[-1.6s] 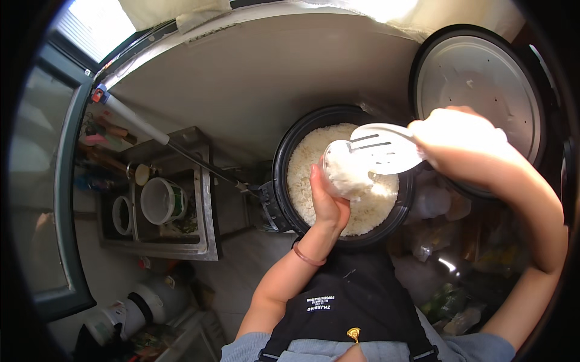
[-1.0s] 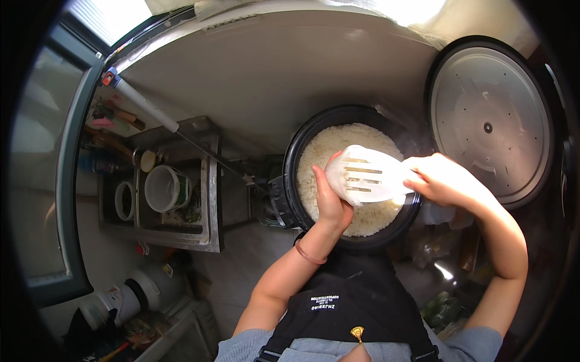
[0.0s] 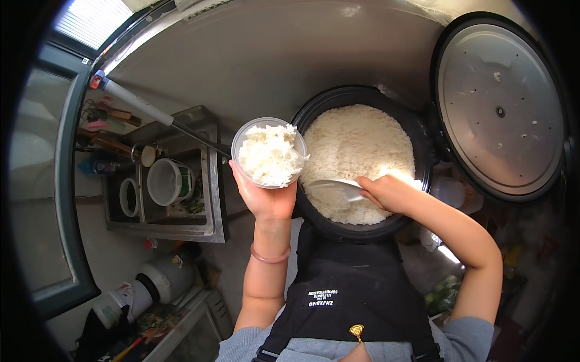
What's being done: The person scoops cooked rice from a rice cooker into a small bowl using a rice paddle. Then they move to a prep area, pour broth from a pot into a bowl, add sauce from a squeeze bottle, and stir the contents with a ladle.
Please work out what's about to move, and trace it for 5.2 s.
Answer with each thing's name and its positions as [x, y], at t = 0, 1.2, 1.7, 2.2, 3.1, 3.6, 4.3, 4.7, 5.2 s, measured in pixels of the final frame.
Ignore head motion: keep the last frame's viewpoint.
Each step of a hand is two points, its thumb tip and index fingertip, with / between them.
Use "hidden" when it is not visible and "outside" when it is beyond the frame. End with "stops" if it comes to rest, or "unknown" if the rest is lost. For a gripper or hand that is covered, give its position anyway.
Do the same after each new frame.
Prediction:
small clear plastic bowl: [269, 153] [345, 159] [347, 159] [340, 164] [331, 164] [335, 171] [331, 167] [329, 167] [332, 173]
white slotted rice paddle: [349, 190] [402, 168] [387, 166] [409, 159] [389, 188] [380, 181] [377, 175] [395, 168] [360, 193]
left hand: [235, 157]/[254, 132] [306, 151]/[334, 137] [316, 150]/[341, 137] [305, 154]/[326, 136] [305, 158]/[327, 139] [304, 156]/[323, 138] [300, 160]/[322, 141] [302, 157]/[324, 142] [300, 161]/[324, 146]
right hand: [363, 194]/[363, 184] [425, 193]/[424, 178] [412, 191]/[404, 181] [425, 184]/[416, 177] [407, 209]/[398, 203] [398, 206]/[387, 203] [402, 200]/[400, 177] [396, 214]/[394, 191] [388, 214]/[378, 199]

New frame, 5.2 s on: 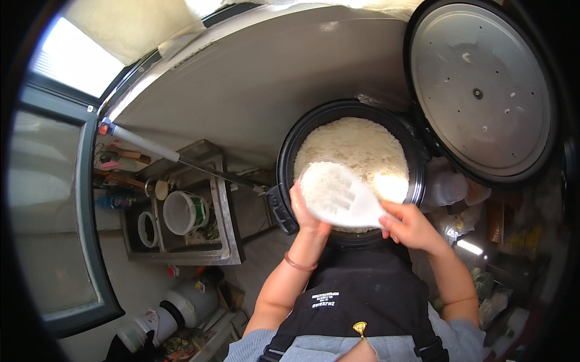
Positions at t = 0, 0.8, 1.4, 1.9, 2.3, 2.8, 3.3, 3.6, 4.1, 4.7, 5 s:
small clear plastic bowl: [326, 187] [242, 223] [240, 229] [239, 230] [238, 230] [237, 229] [234, 229] [233, 228] [233, 223] [231, 233] [229, 224]
white slotted rice paddle: [353, 203] [380, 120] [340, 131] [373, 161] [348, 144] [338, 160] [372, 168] [379, 148] [346, 148] [392, 173] [389, 166]
left hand: [296, 181]/[316, 164] [214, 228]/[225, 205] [216, 237]/[223, 214] [215, 238]/[222, 215] stops
right hand: [382, 219]/[372, 205] [401, 123]/[400, 117] [354, 129]/[352, 126] [383, 156]/[393, 154] [352, 139]/[359, 137] [338, 155]/[344, 150] [395, 163]/[389, 158] [388, 150]/[391, 155] [348, 147]/[353, 142] [412, 197]/[409, 195] [391, 169]/[392, 177]

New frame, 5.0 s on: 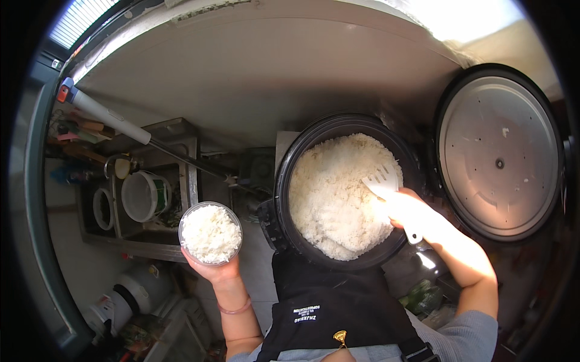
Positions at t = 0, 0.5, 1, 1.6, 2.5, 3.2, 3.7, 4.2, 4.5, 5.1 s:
small clear plastic bowl: [210, 233] [219, 223] [213, 237] [211, 223] [216, 233] [209, 221] [205, 212] [208, 230] [211, 228] [201, 243]
white slotted rice paddle: [388, 193] [347, 159] [397, 216] [390, 199] [327, 178] [395, 235] [385, 211] [364, 216] [344, 185] [370, 198]
left hand: [182, 239]/[192, 214] [190, 227]/[201, 202] [185, 241]/[196, 218] [184, 227]/[194, 203] [187, 238]/[198, 214] [181, 223]/[194, 201] [178, 213]/[191, 190] [180, 231]/[192, 208] [181, 230]/[194, 207] [174, 246]/[185, 223]
right hand: [389, 196]/[389, 204] [366, 185]/[360, 166] [402, 242]/[401, 227] [388, 204]/[381, 201] [349, 195]/[338, 178] [393, 252]/[392, 255] [379, 192]/[373, 193] [379, 243]/[373, 220] [359, 208]/[357, 195] [394, 210]/[389, 200]

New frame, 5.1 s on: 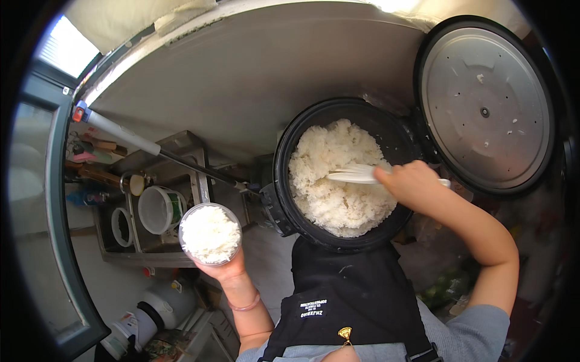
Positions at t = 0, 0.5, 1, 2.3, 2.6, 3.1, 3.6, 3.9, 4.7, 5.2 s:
small clear plastic bowl: [210, 234] [212, 240] [214, 252] [216, 262] [219, 267] [221, 267] [219, 259] [219, 261] [216, 257] [215, 257]
white slotted rice paddle: [368, 176] [366, 195] [408, 175] [390, 168] [387, 183] [383, 184] [349, 153] [386, 148] [367, 139] [391, 169]
left hand: [185, 239]/[194, 216] [189, 244]/[196, 223] [192, 257]/[197, 236] [198, 271]/[200, 251] [202, 276]/[202, 254] [204, 274]/[204, 256] [200, 267]/[202, 247] [201, 267]/[202, 248] [197, 266]/[198, 245] [196, 264]/[198, 245]
right hand: [394, 184]/[387, 175] [383, 193]/[381, 189] [431, 173]/[431, 169] [399, 169]/[400, 165] [388, 186]/[397, 181] [388, 174]/[403, 179] [352, 141]/[368, 134] [390, 142]/[404, 136] [376, 134]/[393, 128] [409, 165]/[407, 159]

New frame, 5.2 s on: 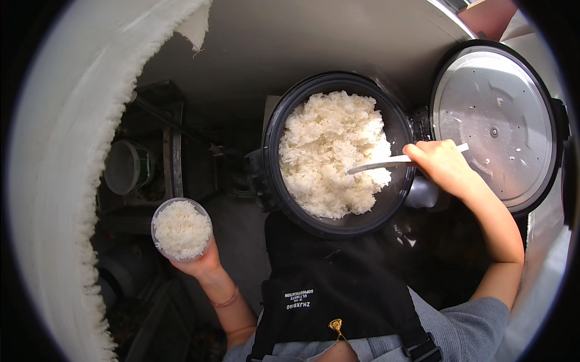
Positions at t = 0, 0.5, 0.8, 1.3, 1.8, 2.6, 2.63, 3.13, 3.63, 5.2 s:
small clear plastic bowl: [181, 230] [182, 232] [188, 231] [190, 237] [194, 245] [199, 240] [199, 239] [191, 241] [192, 233] [197, 243]
white slotted rice paddle: [395, 161] [394, 147] [405, 148] [379, 156] [376, 165] [336, 155] [331, 156] [372, 162] [396, 167] [337, 146]
left hand: [159, 236]/[163, 213] [158, 239]/[162, 216] [165, 238]/[169, 215] [170, 245]/[171, 223] [173, 254]/[173, 232] [174, 249]/[178, 224] [174, 250]/[178, 225] [167, 250]/[170, 225] [167, 243]/[172, 217] [175, 256]/[176, 231]
right hand: [414, 162]/[414, 156] [417, 148]/[416, 144] [427, 149]/[427, 144] [388, 162]/[390, 159] [378, 171]/[388, 165] [343, 141]/[361, 138] [343, 143]/[360, 140] [373, 146]/[387, 148] [395, 155]/[408, 154] [339, 139]/[354, 137]

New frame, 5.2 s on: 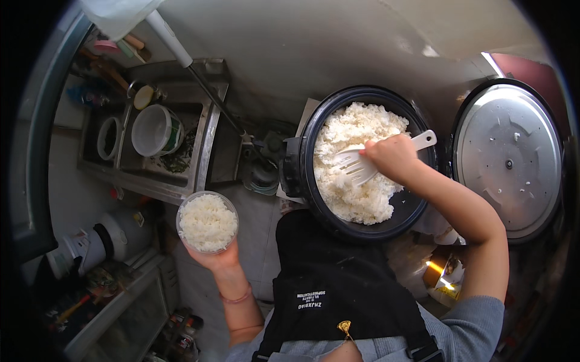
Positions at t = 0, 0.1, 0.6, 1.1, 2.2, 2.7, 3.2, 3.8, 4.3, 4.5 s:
small clear plastic bowl: [208, 223] [206, 223] [209, 220] [204, 223] [203, 222] [203, 230] [201, 233] [204, 231] [202, 228] hidden
white slotted rice paddle: [364, 161] [361, 164] [353, 176] [374, 154] [399, 166] [334, 113] [391, 159] [352, 106] [331, 144] [357, 179]
right hand: [367, 154]/[382, 156] [362, 163]/[376, 161] [357, 166]/[366, 165] [382, 144]/[393, 142] [417, 164]/[420, 158] [340, 105]/[347, 100] [389, 166]/[393, 158] [361, 98]/[366, 98] [348, 139]/[348, 133] [378, 167]/[377, 161]

